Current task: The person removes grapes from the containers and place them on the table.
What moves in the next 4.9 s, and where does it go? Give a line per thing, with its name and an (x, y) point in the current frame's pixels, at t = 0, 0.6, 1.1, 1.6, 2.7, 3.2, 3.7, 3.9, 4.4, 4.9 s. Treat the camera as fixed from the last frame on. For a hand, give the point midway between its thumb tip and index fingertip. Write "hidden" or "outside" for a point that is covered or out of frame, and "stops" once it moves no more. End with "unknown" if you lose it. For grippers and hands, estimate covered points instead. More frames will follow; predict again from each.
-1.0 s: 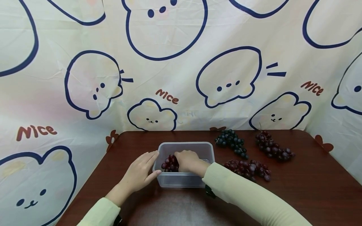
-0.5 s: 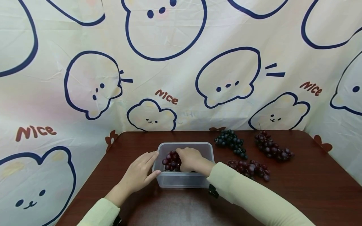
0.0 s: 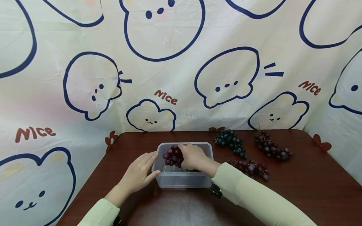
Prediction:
bunch of red grapes: (176, 156) (175, 151) (176, 147) (182, 141) (199, 135) (211, 132) (227, 129) (233, 127) (253, 126) (271, 130)
right hand: (176, 156) (175, 151) (176, 145) (180, 138) (194, 129) (205, 126) (223, 122) (230, 121) (249, 120) (269, 124)

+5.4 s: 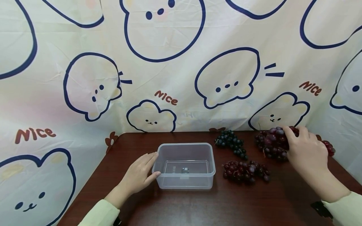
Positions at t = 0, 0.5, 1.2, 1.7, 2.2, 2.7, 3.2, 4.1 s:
bunch of red grapes: (288, 139) (301, 148) (302, 162) (301, 171) (300, 173) (298, 174) (298, 175) (298, 178)
right hand: (287, 135) (299, 150) (304, 165) (304, 172) unknown

